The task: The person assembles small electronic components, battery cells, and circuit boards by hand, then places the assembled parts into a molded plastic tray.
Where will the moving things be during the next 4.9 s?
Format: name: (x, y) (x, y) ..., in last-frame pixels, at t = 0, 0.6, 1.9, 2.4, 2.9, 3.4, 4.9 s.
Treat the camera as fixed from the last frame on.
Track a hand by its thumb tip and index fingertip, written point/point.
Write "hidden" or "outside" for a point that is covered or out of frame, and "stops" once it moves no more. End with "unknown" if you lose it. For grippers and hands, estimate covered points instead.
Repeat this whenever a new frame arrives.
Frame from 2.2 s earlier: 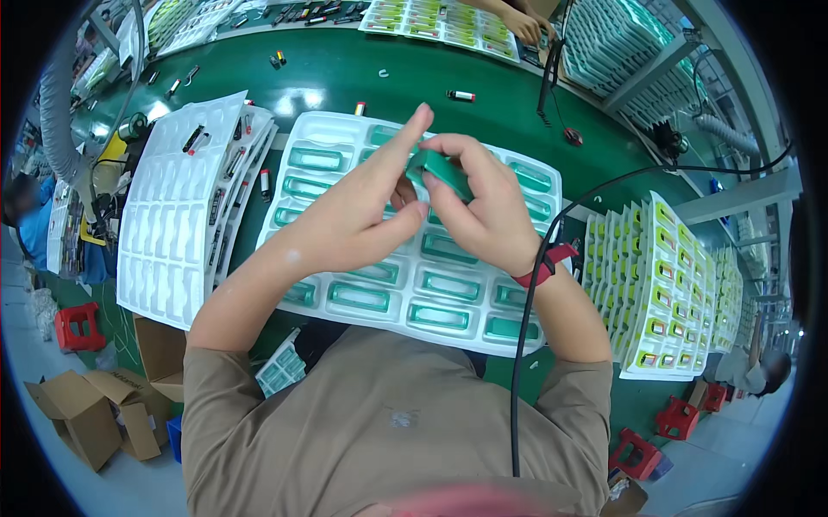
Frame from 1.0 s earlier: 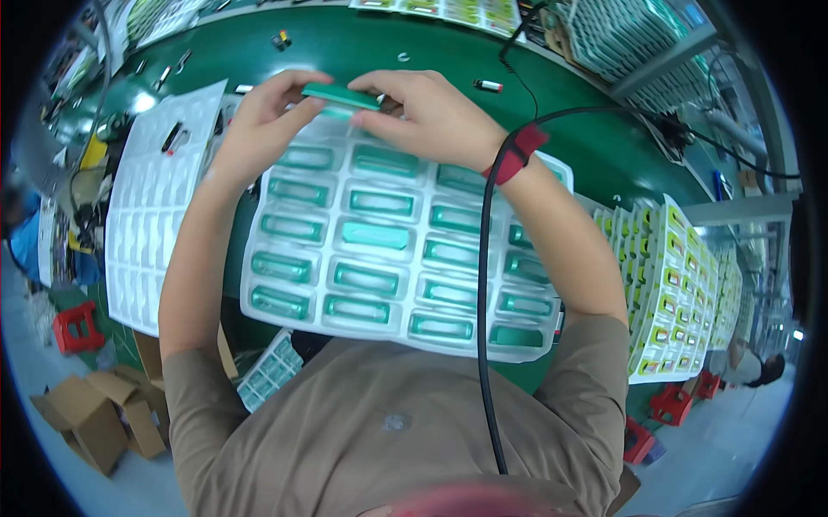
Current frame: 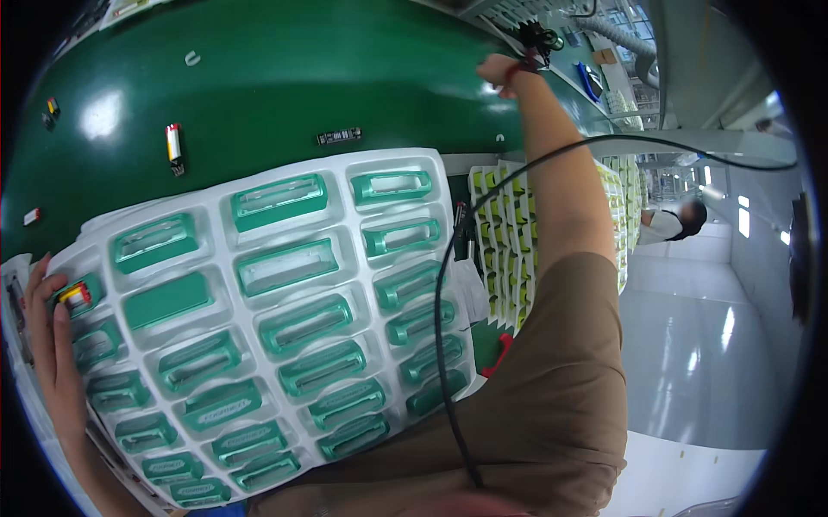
green plastic shell: (96, 345) (96, 345) (133, 412) (152, 386) (157, 381) (158, 381) (122, 452)
battery cell with circuit board: (173, 146) (173, 146) (198, 409) (172, 462) (164, 425) (167, 423) hidden
battery cell with circuit board: (490, 87) (197, 95) (273, 388) (273, 388) (273, 388) (273, 388) hidden
left hand: (55, 308)/(57, 281) (67, 341)/(52, 303) (89, 421)/(103, 365) (151, 407)/(129, 335) (159, 399)/(133, 315) (161, 394)/(139, 308) (119, 438)/(91, 383)
right hand: (479, 70)/(487, 80) (200, 122)/(219, 109) (259, 357)/(194, 286) (212, 375)/(181, 331) (207, 332)/(196, 294) (203, 328)/(193, 290) (158, 413)/(137, 396)

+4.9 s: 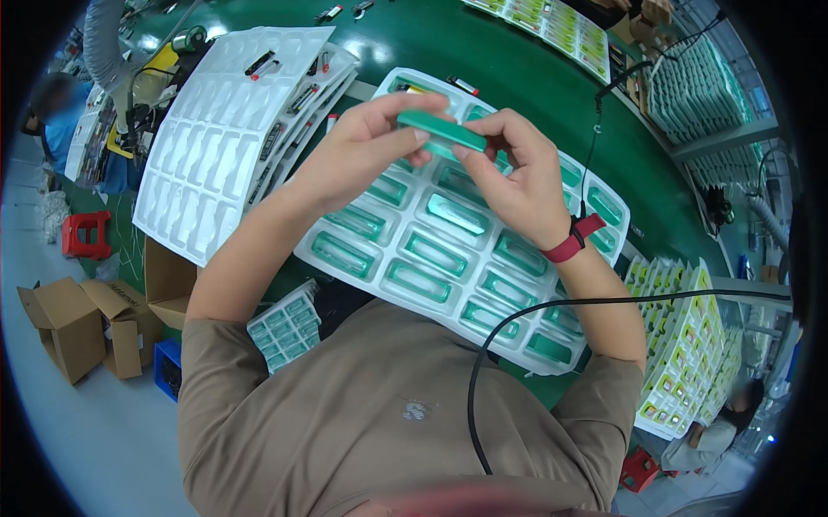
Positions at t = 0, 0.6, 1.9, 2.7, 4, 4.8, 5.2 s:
green plastic shell: (441, 131) (419, 91) hidden hidden (395, 116) stops
green plastic shell: hidden (391, 149) (464, 152) (477, 141) (492, 144) (497, 170) (450, 129)
battery cell with circuit board: hidden (416, 89) hidden hidden (394, 118) stops
battery cell with circuit board: hidden hidden (560, 182) (551, 161) (502, 145) hidden hidden
left hand: (424, 134)/(447, 109) (369, 87)/(368, 57) (436, 114)/(469, 122) (437, 114)/(474, 113) (477, 136)/(503, 123) (455, 169)/(492, 143) (426, 134)/(453, 107)
right hand: (463, 154)/(472, 136) (442, 105)/(447, 90) (565, 189)/(552, 139) (561, 178)/(559, 145) (512, 165)/(520, 132) (510, 182)/(516, 153) (470, 143)/(473, 125)

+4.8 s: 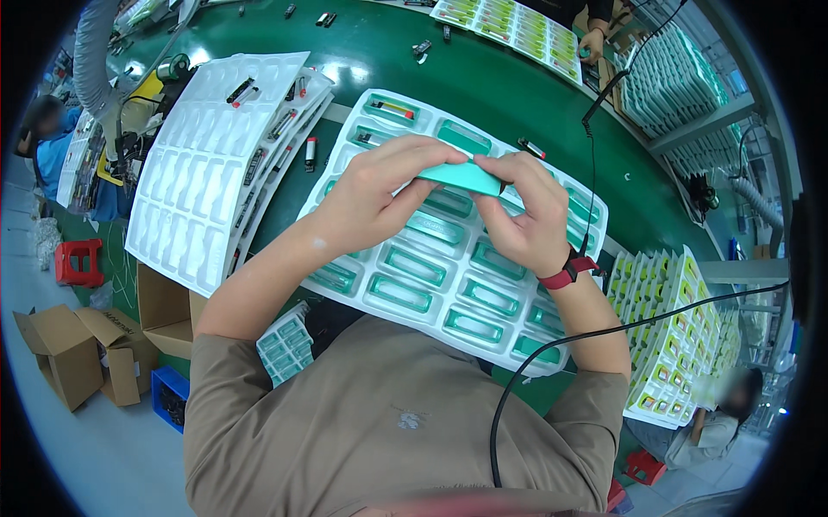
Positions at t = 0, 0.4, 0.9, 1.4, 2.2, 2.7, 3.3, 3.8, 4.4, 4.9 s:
green plastic shell: (461, 177) (413, 143) (375, 113) (372, 164) (393, 165) hidden hidden hidden hidden hidden
green plastic shell: hidden (361, 198) (361, 198) (361, 198) (357, 161) (400, 185) (468, 159) stops
battery cell with circuit board: hidden hidden hidden (371, 163) (394, 165) hidden hidden hidden hidden hidden
battery cell with circuit board: (532, 149) (532, 149) (532, 149) (532, 149) (580, 189) (601, 148) (504, 178) (470, 166) (478, 169) (478, 171)
left hand: (424, 180)/(456, 152) (394, 150)/(418, 121) (361, 116)/(368, 83) (342, 203)/(352, 183) (348, 174)/(355, 148) (395, 159)/(419, 151) (423, 138)/(462, 130) (424, 139)/(469, 136) (429, 136)/(471, 140) (458, 163)/(475, 145)
right hand: (478, 187)/(479, 159) (436, 155)/(437, 137) (398, 131)/(406, 113) (388, 164)/(398, 163) (577, 192)/(580, 189) (600, 162)/(602, 140) (517, 189)/(521, 159) (495, 180)/(499, 154) (506, 183)/(509, 158) (509, 183)/(505, 157)

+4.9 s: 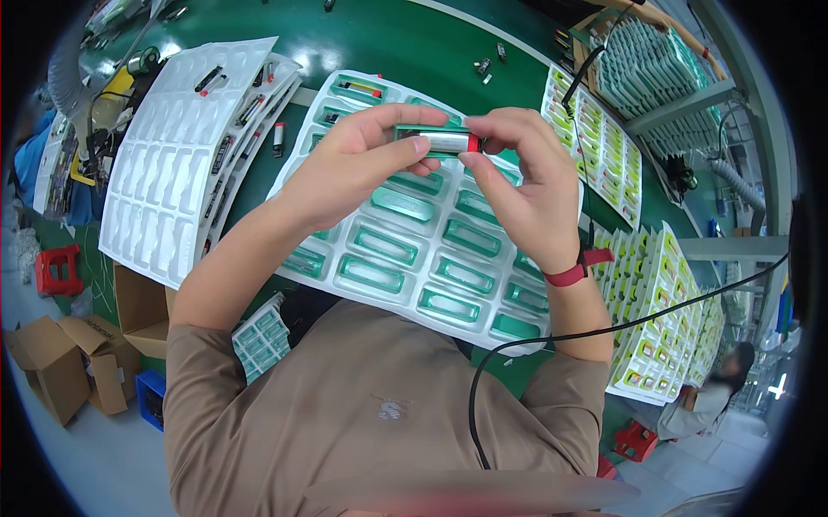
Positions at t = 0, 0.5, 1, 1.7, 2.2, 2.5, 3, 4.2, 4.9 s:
green plastic shell: (433, 140) (431, 134) (438, 142) (441, 142) (437, 134) (440, 138) (438, 139) (402, 179) (319, 171)
battery cell with circuit board: (444, 141) (530, 159) (448, 142) (449, 142) (502, 109) (521, 99) (451, 147) hidden (318, 171)
left hand: (426, 139)/(443, 122) (382, 98)/(431, 105) (407, 117)/(444, 118) (396, 103)/(449, 123) (388, 93)/(442, 113) (386, 93)/(442, 111) (390, 96)/(448, 120) (362, 182)/(394, 159) (295, 234)/(296, 217)
right hand: (479, 158)/(474, 131) (555, 182)/(570, 154) (484, 162)/(486, 147) (484, 167)/(485, 147) (530, 140)/(535, 118) (550, 132)/(559, 108) (485, 169)/(488, 150) (443, 187)/(425, 158) (340, 184)/(343, 181)

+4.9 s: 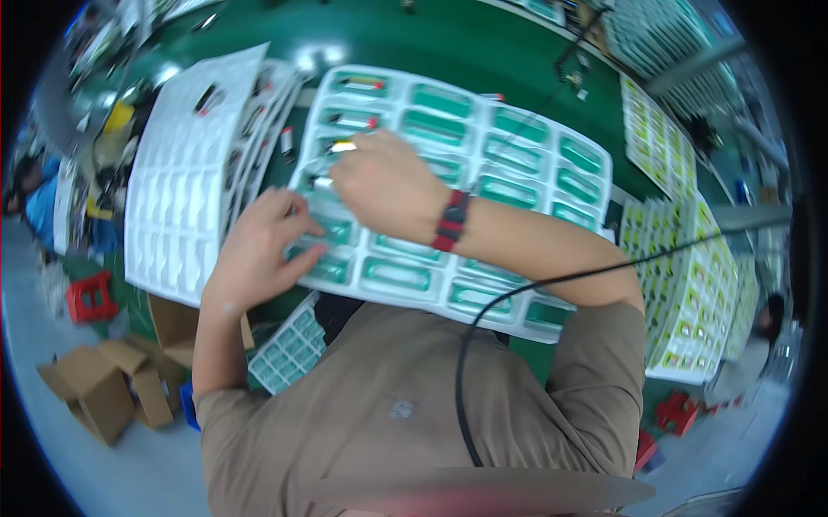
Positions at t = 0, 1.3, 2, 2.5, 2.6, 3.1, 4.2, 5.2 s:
green plastic shell: (331, 230) (428, 121) (427, 134) (427, 137) (429, 135) (424, 138) (314, 250) (323, 246)
green plastic shell: (326, 269) (326, 269) (326, 269) (326, 269) (326, 269) (326, 269) (326, 269) (292, 231)
battery cell with circuit board: (492, 97) (491, 115) (429, 136) (427, 138) (432, 137) hidden (313, 250) (324, 245)
left hand: (312, 245)/(310, 228) (382, 102)/(424, 100) (383, 113)/(431, 104) (389, 116)/(434, 110) (398, 121)/(437, 108) (393, 157)/(413, 118) (291, 248)/(297, 234) (286, 225)/(301, 203)
right hand: (352, 188)/(354, 184) (505, 134)/(501, 108) (481, 151)/(460, 132) (476, 160)/(454, 140) (475, 160)/(452, 138) (465, 154)/(464, 121) (619, 104)/(624, 100) (553, 112)/(530, 81)

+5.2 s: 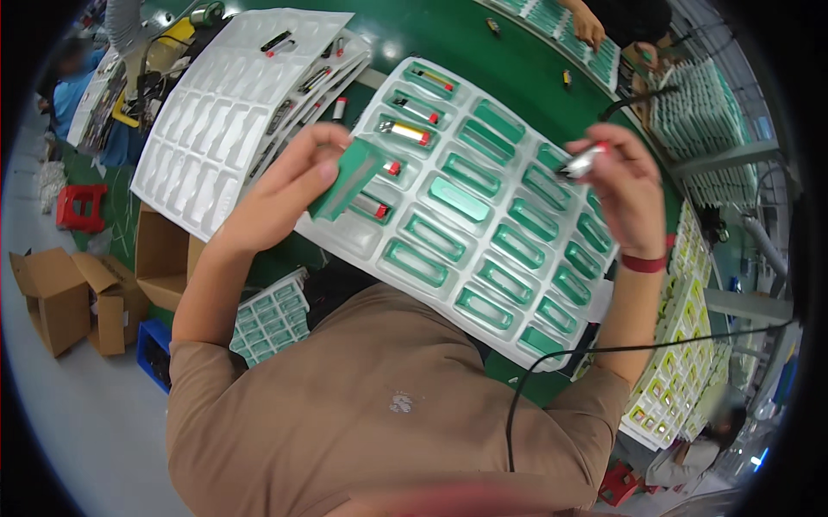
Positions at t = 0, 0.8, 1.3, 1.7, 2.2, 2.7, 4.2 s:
green plastic shell: (347, 180) (484, 150) (507, 155) (506, 159) (510, 157) stops
battery cell with circuit board: (582, 162) (591, 172) (516, 163) (509, 159) (514, 165) (511, 169) hidden
left hand: (342, 172)/(362, 158) (453, 116)/(500, 130) (470, 116)/(512, 129) (474, 120)/(515, 135) (495, 172)/(518, 147) (482, 161)/(501, 133) (481, 153)/(498, 120)
right hand: (607, 160)/(595, 128) (602, 184)/(625, 151) (535, 175)/(544, 148) (525, 171)/(537, 152) (524, 178)/(534, 140) (516, 194)/(530, 149) (521, 194)/(537, 145)

